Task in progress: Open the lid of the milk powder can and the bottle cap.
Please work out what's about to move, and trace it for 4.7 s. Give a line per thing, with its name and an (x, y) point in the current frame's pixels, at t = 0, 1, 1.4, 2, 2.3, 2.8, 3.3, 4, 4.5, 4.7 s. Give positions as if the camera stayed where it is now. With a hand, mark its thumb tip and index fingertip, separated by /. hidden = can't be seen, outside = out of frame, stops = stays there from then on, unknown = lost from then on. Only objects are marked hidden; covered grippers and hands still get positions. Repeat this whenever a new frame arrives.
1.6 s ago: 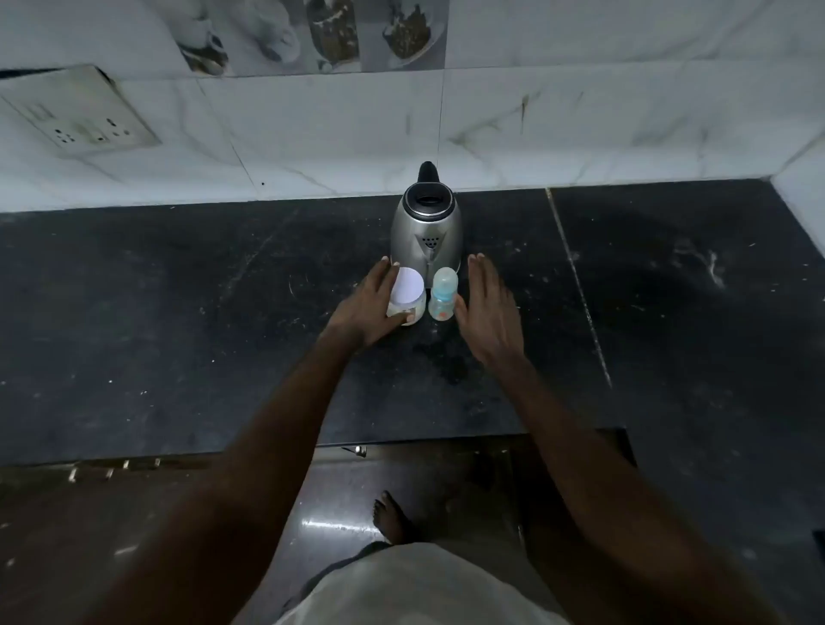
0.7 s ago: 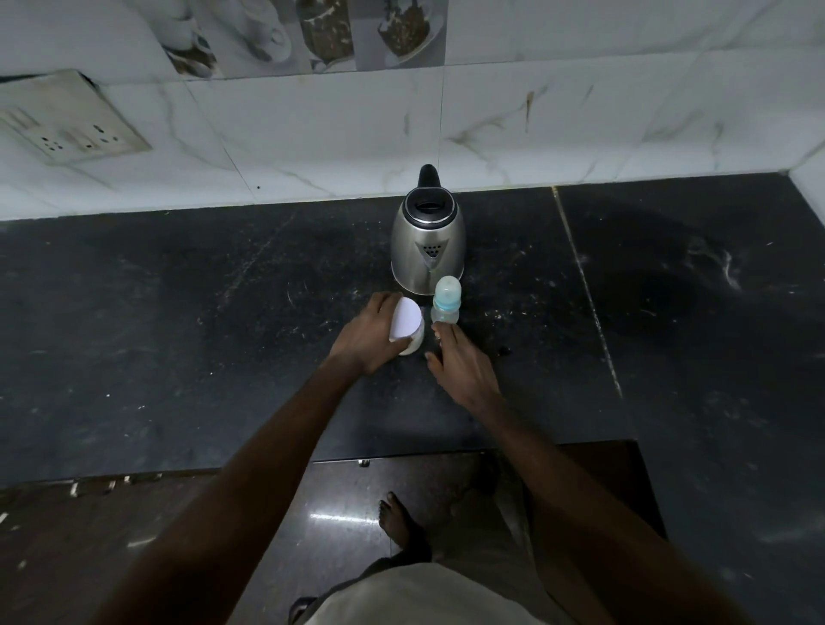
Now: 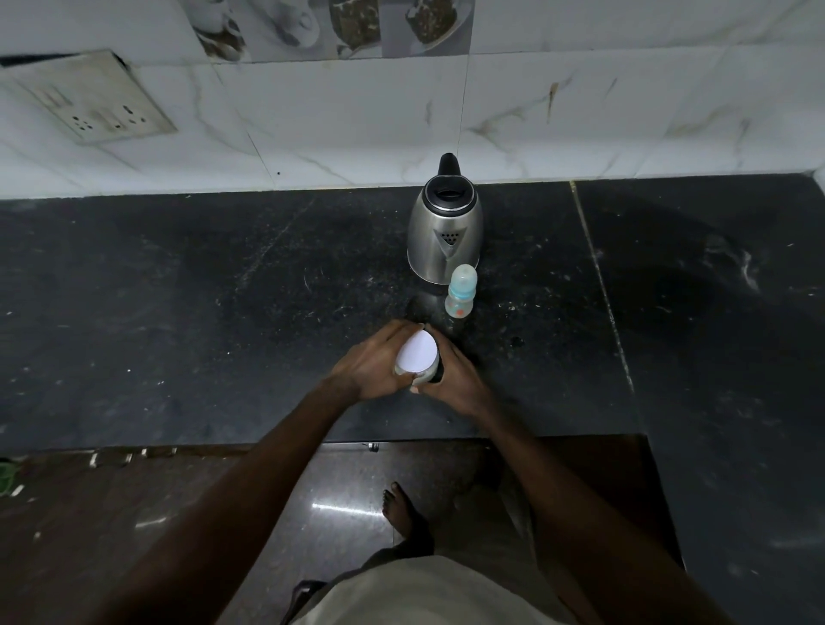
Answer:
round lavender jar lid: (416, 350) (419, 359) (418, 358) (421, 354) (425, 358) (397, 333) (372, 376) stops
clear baby bottle: (459, 305) (459, 305) (459, 305) (459, 305) (459, 305) (459, 305) (459, 305) (461, 325) (473, 362) (476, 360)
blue bottle ring with teat: (462, 291) (462, 291) (462, 291) (462, 291) (462, 291) (462, 291) (462, 291) (467, 312) (473, 348) (475, 350)
clear dome bottle cap: (464, 277) (464, 277) (464, 277) (464, 277) (464, 277) (464, 277) (464, 277) (470, 299) (474, 335) (477, 339)
left hand: (419, 377)/(416, 327) (420, 383)/(417, 329) (420, 381)/(416, 330) (425, 381)/(412, 335) (426, 380)/(424, 331) (417, 349)/(389, 313) (381, 405)/(357, 381) (404, 361)/(388, 320) (480, 387)/(458, 331) (484, 369)/(452, 328)
right hand: (412, 393)/(430, 330) (429, 395)/(429, 330) (412, 396)/(426, 338) (414, 393)/(427, 336) (410, 385)/(432, 336) (408, 391)/(425, 337) (458, 387)/(458, 328) (453, 326)/(478, 306) (482, 364)/(503, 318) (473, 361)/(471, 315)

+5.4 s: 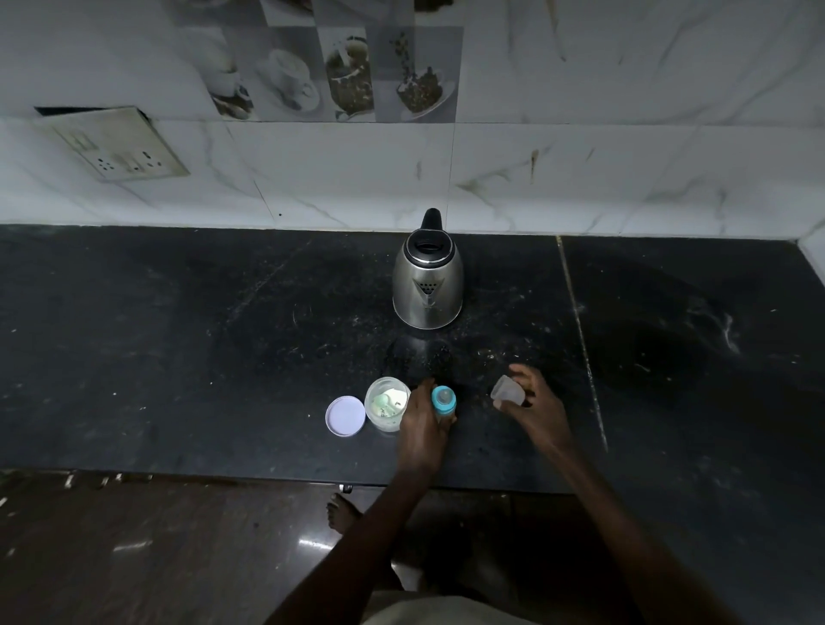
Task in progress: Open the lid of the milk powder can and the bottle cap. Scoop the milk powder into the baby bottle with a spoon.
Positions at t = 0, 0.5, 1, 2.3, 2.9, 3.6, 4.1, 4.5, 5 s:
clear baby bottle: (443, 414) (444, 414) (437, 407) (446, 400) (453, 396) stops
blue bottle ring with teat: (443, 398) (444, 399) (437, 396) (480, 403) stops
left hand: (451, 419)/(433, 386) (453, 418)/(435, 386) (443, 407)/(438, 390) (449, 418)/(439, 380) (453, 418)/(445, 373) (404, 436)/(396, 368) (399, 431)/(381, 387) unknown
right hand: (496, 405)/(509, 374) (504, 419)/(523, 397) (434, 410)/(434, 378) (482, 426)/(480, 396) (508, 418)/(503, 382) (507, 407)/(507, 365) (398, 412)/(399, 411) (407, 428)/(412, 432) (424, 419)/(413, 407)

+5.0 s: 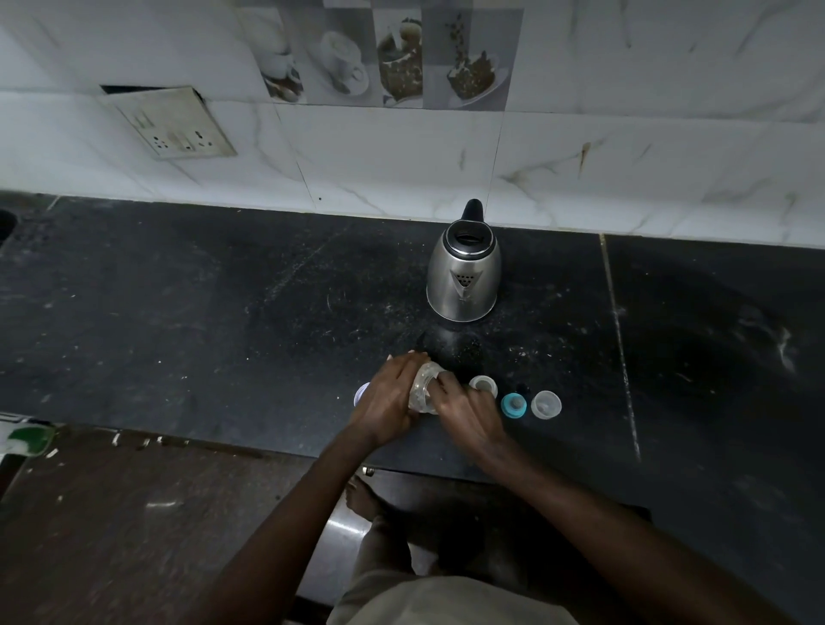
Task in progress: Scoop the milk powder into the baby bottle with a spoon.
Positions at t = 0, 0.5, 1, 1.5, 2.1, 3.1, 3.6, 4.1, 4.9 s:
clear milk powder jar: (425, 388) (408, 396) (416, 388) (425, 366) (430, 360) (425, 377) stops
small pale green scoop: hidden hidden hidden (441, 377) (474, 355) (493, 389) (491, 386) (496, 369) (425, 374)
left hand: (421, 409)/(421, 358) (398, 424)/(422, 365) (409, 420)/(426, 356) (411, 398)/(423, 334) (424, 397)/(420, 334) (469, 414)/(467, 362) (486, 404)/(464, 357) (470, 404)/(460, 363) (398, 368)/(385, 329)
right hand: (452, 410)/(442, 398) (436, 392)/(427, 391) (437, 401)/(426, 404) (467, 386)/(460, 380) (494, 374)/(495, 366) (518, 412)/(506, 394) (519, 425)/(508, 397) (519, 390)/(515, 375) (444, 338)/(444, 345)

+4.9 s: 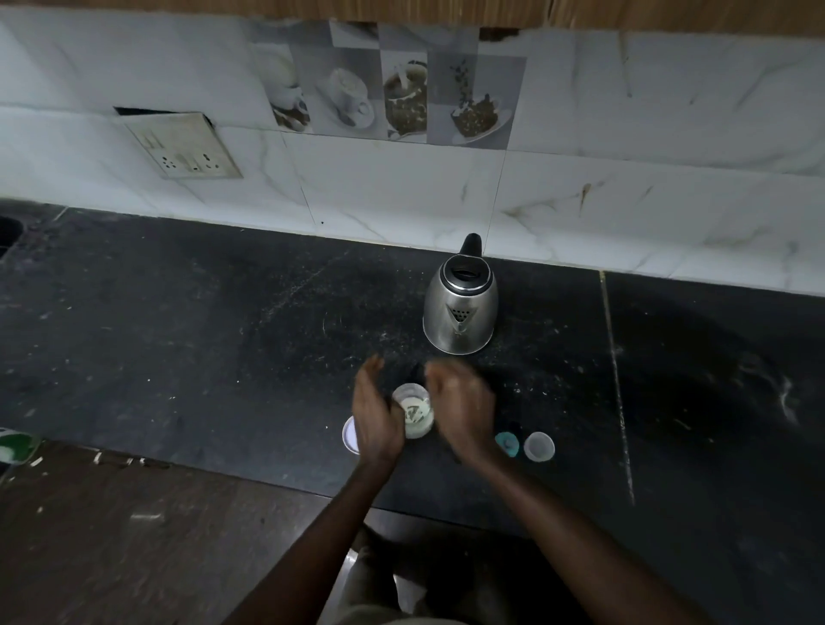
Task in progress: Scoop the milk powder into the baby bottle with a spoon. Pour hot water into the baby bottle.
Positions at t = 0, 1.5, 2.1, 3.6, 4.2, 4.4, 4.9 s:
steel electric kettle: (462, 302) (477, 344) (487, 351) stops
left hand: (387, 404)/(377, 363) (487, 408)/(462, 334) (488, 420)/(467, 345) (489, 418)/(464, 345) (484, 418)/(459, 348) stops
right hand: (436, 375)/(435, 382) (474, 358)/(486, 329) (479, 375)/(493, 344) (481, 388)/(497, 344) stops

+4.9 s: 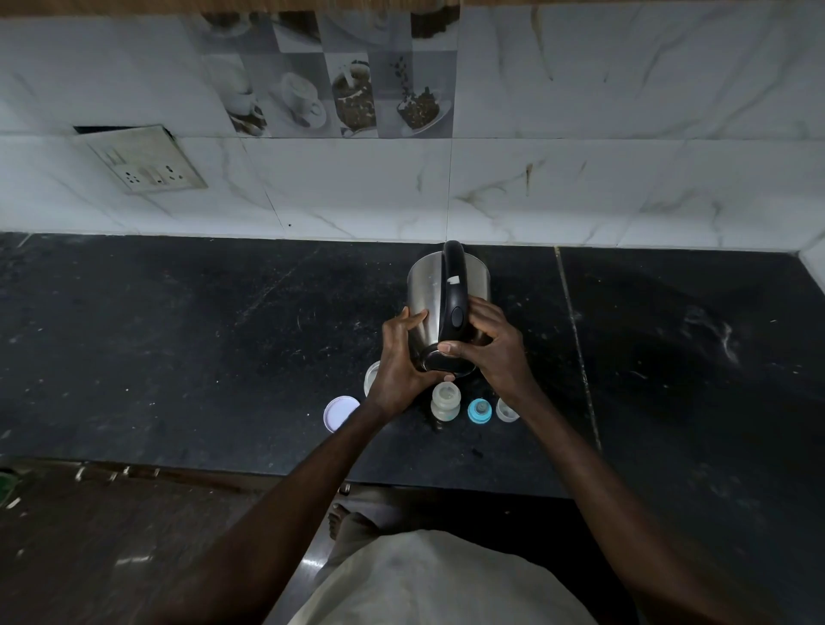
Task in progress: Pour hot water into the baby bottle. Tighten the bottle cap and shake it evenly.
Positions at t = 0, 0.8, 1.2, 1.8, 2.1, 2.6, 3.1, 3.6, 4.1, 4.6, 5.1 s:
blue bottle ring with teat: (480, 411) (480, 411) (480, 411) (480, 411) (480, 411) (480, 411) (480, 411) (480, 411) (475, 389) (444, 393) (442, 387)
steel electric kettle: (449, 308) (447, 313) (446, 312) (445, 313) (435, 308) (425, 301) (424, 297) stops
left hand: (452, 374)/(419, 314) (452, 379)/(419, 316) (452, 375)/(418, 315) (451, 370)/(422, 308) (440, 330)/(414, 286) (427, 284)/(415, 275) (422, 264)/(411, 271) (445, 401)/(441, 357) (455, 411)/(445, 383) stops
right hand: (442, 348)/(454, 307) (441, 350)/(451, 309) (441, 347)/(453, 308) (442, 329)/(448, 299) (429, 287)/(434, 277) (413, 251)/(419, 264) (421, 242)/(421, 260) (482, 400)/(471, 377) (482, 397)/(470, 376) (452, 395)/(441, 383) (441, 396)/(451, 375)

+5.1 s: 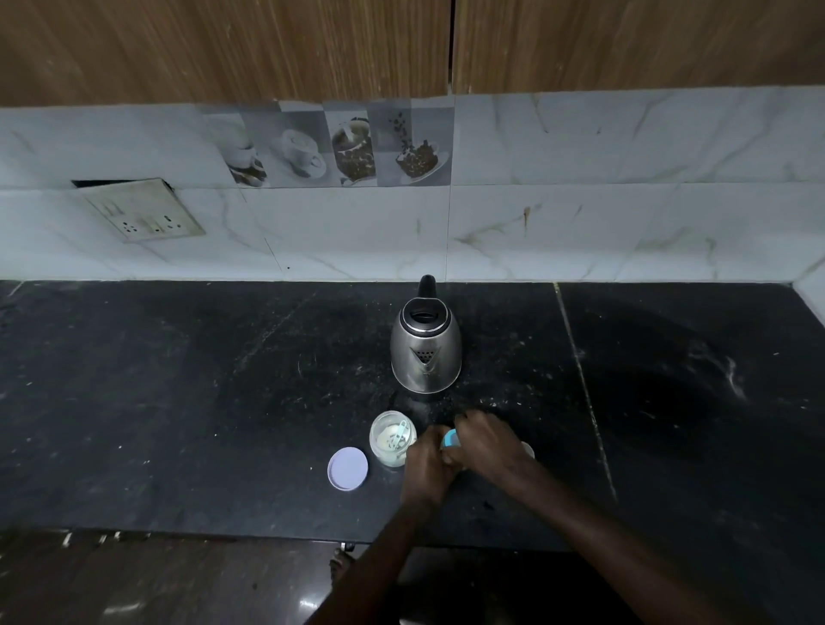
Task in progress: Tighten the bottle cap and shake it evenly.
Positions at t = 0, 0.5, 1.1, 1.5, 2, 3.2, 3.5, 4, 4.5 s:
clear dome bottle cap: (527, 450) (527, 450) (527, 450) (527, 450) (527, 450) (457, 415) (458, 441) stops
left hand: (467, 459)/(453, 438) (468, 458)/(452, 438) (465, 460)/(446, 438) (456, 451)/(447, 442) (446, 446)/(444, 443) (465, 459)/(445, 439) stops
right hand: (450, 450)/(460, 426) (451, 450)/(458, 428) (447, 451)/(456, 431) (446, 448)/(453, 439) (451, 443)/(458, 432) (454, 431)/(468, 405) (464, 458)/(455, 419) (463, 457)/(453, 422) (462, 460)/(447, 421)

